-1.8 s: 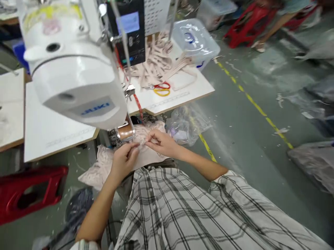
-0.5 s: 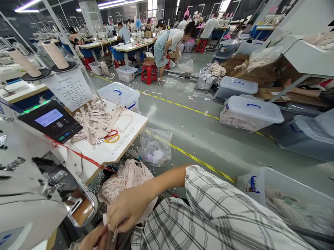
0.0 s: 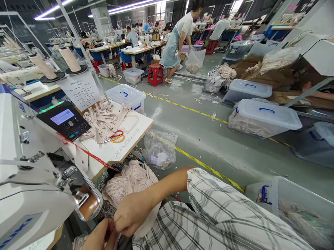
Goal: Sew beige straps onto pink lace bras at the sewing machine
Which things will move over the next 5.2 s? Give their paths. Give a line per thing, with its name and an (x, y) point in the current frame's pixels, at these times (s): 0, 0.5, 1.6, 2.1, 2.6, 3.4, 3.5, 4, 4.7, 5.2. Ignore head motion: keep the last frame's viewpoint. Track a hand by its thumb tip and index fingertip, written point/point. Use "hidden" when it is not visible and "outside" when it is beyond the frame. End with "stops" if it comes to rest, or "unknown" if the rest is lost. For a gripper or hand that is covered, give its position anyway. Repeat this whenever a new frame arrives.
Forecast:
pink lace bra: (142, 217) (123, 240) (107, 236) (107, 232) (105, 223) (103, 221) (103, 217) (102, 212) stops
beige strap: (113, 233) (108, 231) (104, 219) (100, 212) (93, 208) (95, 206) (95, 202) hidden hidden hidden
right hand: (120, 234)/(127, 230) (108, 234)/(105, 230) (103, 224)/(101, 230) (94, 218)/(96, 219) (88, 211)/(94, 214) (98, 206)/(90, 202) (95, 203)/(88, 202) (88, 201)/(80, 203) (91, 199)/(87, 200) (94, 200)/(91, 190)

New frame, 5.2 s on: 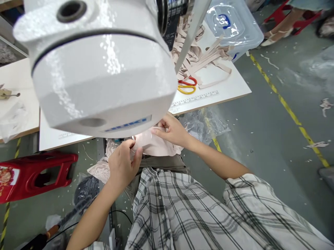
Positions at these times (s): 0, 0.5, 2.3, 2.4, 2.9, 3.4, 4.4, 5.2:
pink lace bra: (154, 144) (143, 182) (159, 157) (159, 157) (150, 166) (150, 165) (152, 161) (166, 171)
red and yellow scissors: (186, 85) (186, 85) (179, 88) (181, 96) (164, 169) (164, 165) (175, 149) (183, 92)
beige strap: hidden (120, 166) hidden hidden (134, 166) (135, 166) (128, 158) (170, 163)
left hand: (139, 148)/(134, 142) (127, 159)/(130, 163) (143, 151)/(144, 158) (143, 151)/(145, 156) (140, 153)/(144, 156) (139, 153)/(142, 160) (131, 152)/(134, 151) (157, 157)/(156, 167)
right hand: (151, 130)/(150, 119) (139, 181)/(136, 174) (183, 88)/(182, 84) (184, 99)/(185, 95) (171, 178)/(166, 162) (169, 168)/(163, 157) (177, 150)/(173, 142) (166, 153)/(158, 153)

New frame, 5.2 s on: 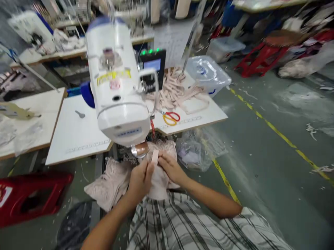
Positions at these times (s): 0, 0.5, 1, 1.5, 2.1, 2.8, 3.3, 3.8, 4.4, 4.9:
pink lace bra: (159, 177) (154, 156) (152, 155) (154, 155) (152, 155) (158, 156) hidden hidden (152, 193) (155, 188)
beige strap: (155, 157) hidden hidden hidden (156, 133) (160, 132) hidden hidden hidden hidden
beige strap: hidden hidden hidden hidden hidden hidden (191, 104) (183, 110) (171, 157) (150, 164)
left hand: (152, 165)/(151, 174) (142, 155)/(142, 150) (141, 152)/(141, 148) (139, 153)/(140, 149) (137, 153)/(137, 150) (155, 176)/(159, 165) unknown
right hand: (158, 160)/(153, 163) (145, 138)/(147, 138) (143, 136)/(143, 135) (142, 134)/(143, 135) (161, 140)/(159, 137) (191, 159)/(191, 159) (185, 115)/(186, 113) (174, 112)/(175, 115) (159, 164)/(156, 161) (157, 158)/(149, 165)

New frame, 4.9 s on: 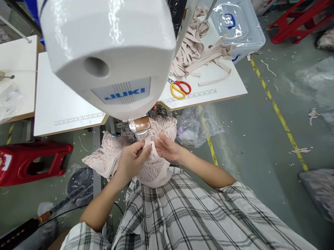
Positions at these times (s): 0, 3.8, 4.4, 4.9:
pink lace bra: (153, 167) (150, 133) (154, 132) (154, 131)
left hand: (151, 147)/(147, 155) (135, 129)/(139, 126) (154, 136)/(145, 120) (149, 133)/(145, 118)
right hand: (158, 134)/(147, 141) (140, 102)/(140, 101) (143, 104)/(142, 102) unknown

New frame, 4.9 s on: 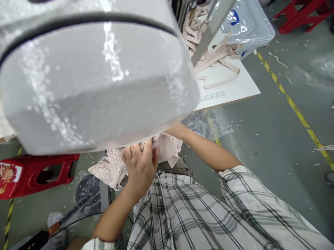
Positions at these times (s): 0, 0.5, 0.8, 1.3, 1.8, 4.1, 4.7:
pink lace bra: (162, 148) (162, 147) (159, 147) (159, 147) (162, 145) (153, 170) (142, 166)
beige strap: hidden hidden hidden (160, 114) (160, 128) hidden hidden
left hand: (156, 149)/(151, 134) (154, 150)/(148, 136) (147, 147)/(136, 137) (152, 148)/(134, 136) (154, 149)/(135, 135) (149, 170)/(164, 170) (155, 175)/(154, 179)

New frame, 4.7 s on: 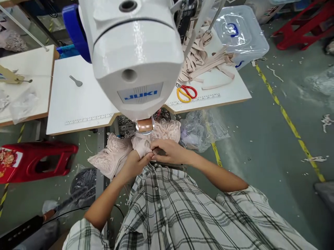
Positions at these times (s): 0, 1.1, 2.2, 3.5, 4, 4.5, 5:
pink lace bra: (142, 147) (142, 145) (145, 143) (148, 142) (147, 142) (145, 141) (148, 140)
beige strap: hidden (153, 139) (157, 144) (158, 144) (159, 144) (166, 139) (164, 139)
left hand: (153, 154)/(152, 159) (150, 143)/(152, 143) (154, 146)/(154, 149) (156, 145)/(158, 143) (156, 145)/(156, 143) (154, 143)/(155, 142) (158, 142)/(158, 145)
right hand: (152, 158)/(151, 152) (153, 143)/(152, 142) (156, 146)/(157, 148) (160, 145)/(164, 143) (161, 145)/(159, 145) stops

